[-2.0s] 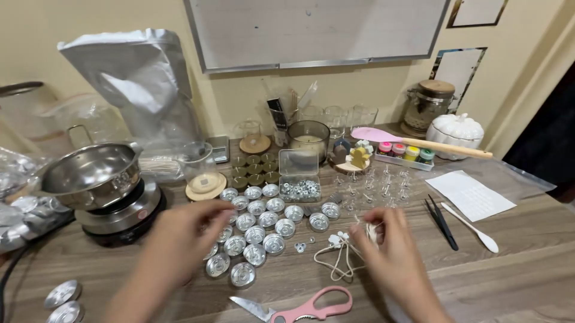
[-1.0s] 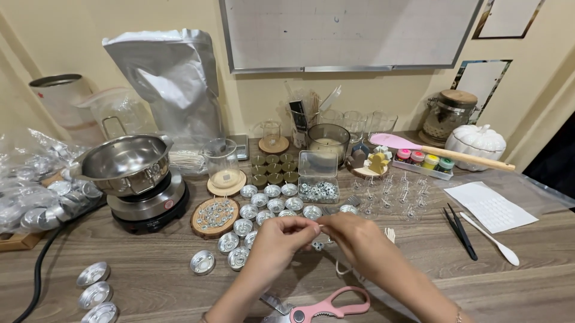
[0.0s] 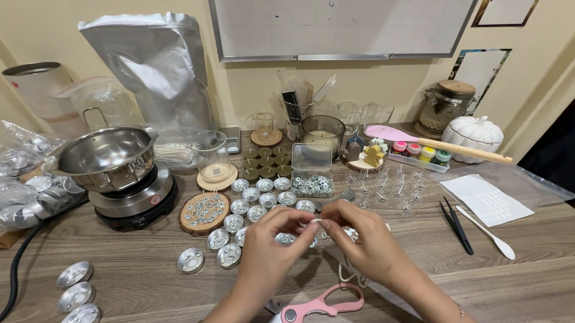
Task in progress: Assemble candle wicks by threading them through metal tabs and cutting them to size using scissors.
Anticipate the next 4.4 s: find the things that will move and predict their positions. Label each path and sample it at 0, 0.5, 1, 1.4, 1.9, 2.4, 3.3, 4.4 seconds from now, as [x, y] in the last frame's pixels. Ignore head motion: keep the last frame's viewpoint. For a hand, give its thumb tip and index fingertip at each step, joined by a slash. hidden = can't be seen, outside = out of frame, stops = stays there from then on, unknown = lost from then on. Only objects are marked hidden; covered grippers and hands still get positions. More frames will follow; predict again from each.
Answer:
white wick string: [348, 269] [364, 276] [368, 267] [374, 267] [379, 265] [392, 258] [344, 222] [347, 230]
left hand: [314, 229]/[314, 222] [313, 230]/[312, 223] [319, 238]/[318, 228] [323, 241]/[322, 229] [326, 238]/[325, 226] [334, 241]/[334, 220] [316, 224]/[317, 217] [322, 228]/[324, 217]
right hand: [324, 224]/[325, 219] [324, 227]/[322, 219] [328, 229]/[328, 229] [331, 233]/[331, 235] [335, 231]/[337, 236] [355, 217]/[352, 220] [334, 223]/[335, 216] [332, 227]/[334, 219]

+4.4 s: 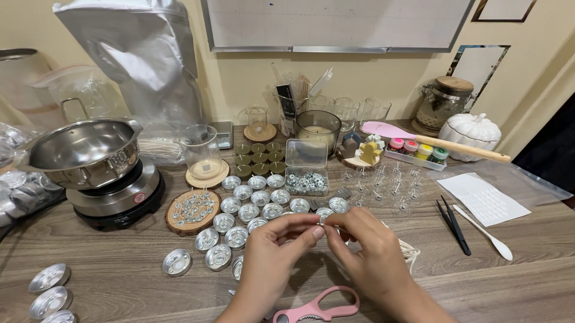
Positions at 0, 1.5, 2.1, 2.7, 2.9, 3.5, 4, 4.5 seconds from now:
white wick string: [343, 235] [351, 234] [354, 241] [352, 238] [352, 241] [352, 272] [351, 239] [350, 240]
left hand: [318, 233]/[320, 220] [318, 235]/[321, 222] [322, 237]/[322, 222] [320, 237]/[322, 223] [320, 238]/[323, 223] [320, 237]/[324, 221] [316, 238]/[315, 223] [311, 240]/[310, 233]
right hand: [328, 231]/[330, 223] [327, 231]/[324, 220] [332, 227]/[331, 223] [328, 233]/[327, 227] [328, 231]/[325, 231] [330, 229]/[316, 233] [327, 230]/[328, 229] [327, 231]/[326, 226]

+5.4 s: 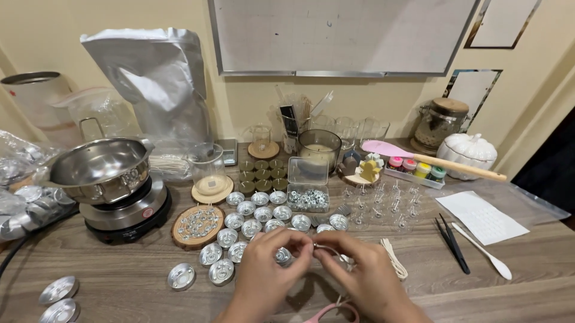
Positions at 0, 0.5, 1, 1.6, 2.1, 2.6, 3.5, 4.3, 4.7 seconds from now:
white wick string: [342, 267] [345, 283] [354, 277] [347, 282] [354, 286] [362, 294] [344, 279] [347, 286] [361, 266]
small metal wick tab: [315, 246] [315, 245] hidden hidden [340, 294] [340, 294] hidden hidden hidden
left hand: [308, 251]/[307, 246] [310, 249]/[312, 242] [322, 292]/[319, 285] [316, 254]/[314, 244] [314, 257]/[315, 247] [313, 254]/[313, 246] [315, 252]/[313, 248] [316, 257]/[315, 252] [339, 296]/[336, 285]
right hand: [319, 259]/[315, 238] [321, 253]/[318, 238] [334, 233]/[334, 229] [324, 247]/[323, 243] [328, 250]/[324, 254] [324, 253]/[320, 259] [324, 250]/[327, 243] [326, 252]/[326, 246] [352, 226]/[350, 227]

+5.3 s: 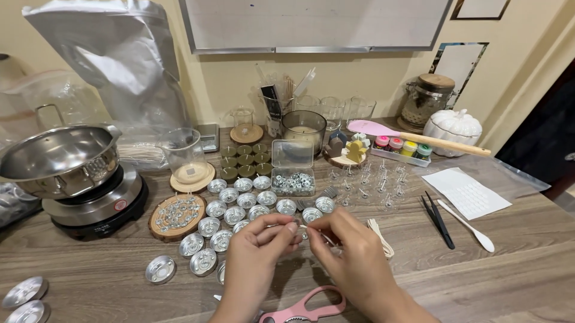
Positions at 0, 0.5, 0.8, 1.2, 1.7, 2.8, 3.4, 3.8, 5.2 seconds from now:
white wick string: [327, 240] [324, 243] [327, 257] [328, 265] [327, 266] [316, 255] [318, 258] [327, 257] [331, 254]
small metal wick tab: [298, 228] [303, 232] [304, 230] [304, 228] [305, 232] [296, 233] [293, 236] [298, 239] [303, 242]
left hand: [291, 227]/[293, 221] [298, 235]/[302, 226] [299, 236]/[301, 222] [301, 237]/[305, 223] [304, 241]/[307, 228] [294, 239]/[296, 235] [292, 240]/[296, 240] [294, 240]/[298, 242] [298, 241]/[305, 247]
right hand: [309, 234]/[313, 229] [309, 235]/[316, 229] [311, 233]/[313, 226] [311, 232]/[309, 233] [312, 231]/[306, 238] [303, 246]/[293, 209] [304, 246]/[293, 229] [304, 247]/[300, 233] [308, 249]/[309, 236]

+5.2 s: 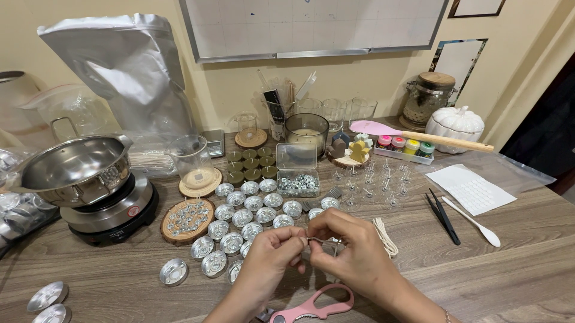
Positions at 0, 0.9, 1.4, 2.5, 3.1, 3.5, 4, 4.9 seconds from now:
white wick string: [336, 251] [335, 254] [333, 248] [325, 259] [325, 253] [325, 251] [327, 255] [339, 232]
small metal wick tab: [309, 240] [316, 226] [314, 229] [301, 239] [299, 240] [301, 240] [304, 242] [333, 223]
left hand: [304, 240]/[311, 245] [290, 223]/[299, 235] [301, 233]/[307, 236] [301, 252]/[293, 245] [296, 246]/[291, 248] [297, 246]/[291, 247] [302, 251]/[291, 253] [284, 235]/[282, 238]
right hand: [314, 247]/[314, 234] [320, 234]/[318, 219] [316, 236]/[316, 217] [307, 245]/[305, 236] [302, 251]/[300, 230] [306, 250]/[303, 232] [307, 253]/[309, 232] [328, 233]/[328, 219]

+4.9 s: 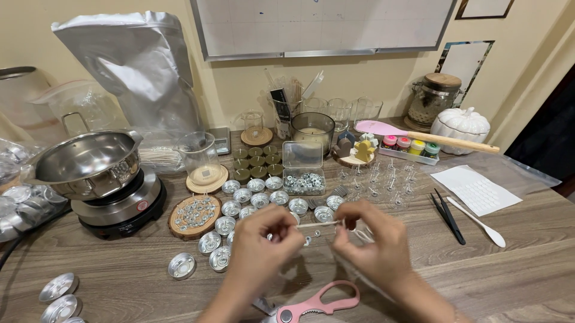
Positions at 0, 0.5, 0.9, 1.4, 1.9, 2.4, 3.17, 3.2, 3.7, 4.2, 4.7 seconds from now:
white wick string: [349, 231] [337, 237] [339, 252] [349, 260] [356, 266] [353, 269] [349, 277] [349, 277] [347, 274] [350, 267] [352, 262]
small metal wick tab: [342, 223] [327, 221] [322, 228] [324, 234] [323, 237] [320, 237] [322, 248] [322, 247] [321, 243] [321, 241] [326, 233]
left hand: [294, 234]/[292, 237] [319, 242]/[319, 212] [313, 240]/[316, 219] [316, 245]/[316, 230] [318, 250]/[321, 233] [315, 248]/[316, 232] [320, 261]/[322, 248] [321, 262]/[323, 251] [322, 256]/[322, 239] [319, 254]/[320, 233] [318, 248]/[320, 231]
right hand: [337, 233]/[338, 219] [327, 232]/[322, 212] [328, 237]/[321, 220] [328, 239]/[321, 231] [330, 242]/[326, 240] [328, 244]/[319, 242] [329, 253]/[324, 252] [328, 254]/[325, 253] [331, 246]/[325, 251] [327, 245]/[321, 240] [331, 236]/[326, 230]

